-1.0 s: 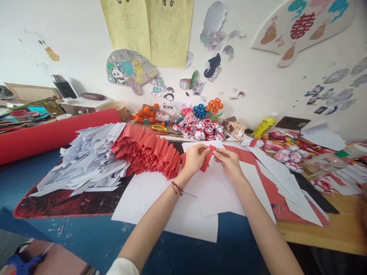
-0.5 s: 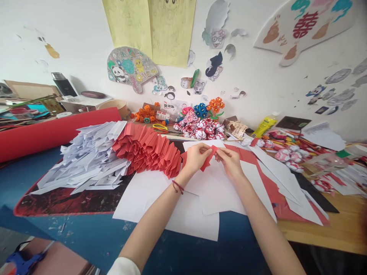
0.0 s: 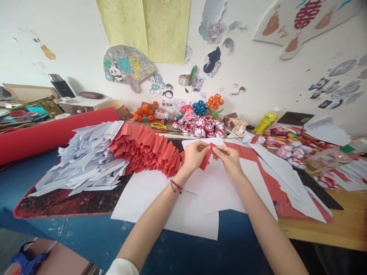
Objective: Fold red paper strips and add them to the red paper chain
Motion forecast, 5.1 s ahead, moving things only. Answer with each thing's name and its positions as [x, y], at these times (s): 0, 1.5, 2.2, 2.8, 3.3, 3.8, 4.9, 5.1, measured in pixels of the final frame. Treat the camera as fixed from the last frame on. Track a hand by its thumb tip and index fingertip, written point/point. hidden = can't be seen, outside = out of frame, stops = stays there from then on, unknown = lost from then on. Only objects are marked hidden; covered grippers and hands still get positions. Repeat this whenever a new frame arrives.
left hand: [211, 146]/[211, 148] [213, 144]/[211, 149] [215, 148]/[212, 152] [217, 147]/[213, 153] [216, 146]/[213, 150] [216, 147]/[213, 150] [218, 150]/[212, 155] [219, 151]/[212, 155]
right hand: [214, 149]/[212, 149] [214, 150]/[212, 153] [218, 148]/[217, 152] [219, 147]/[217, 152] [218, 149]/[216, 154] [217, 149]/[216, 154] [219, 147]/[218, 152] [219, 147]/[219, 152]

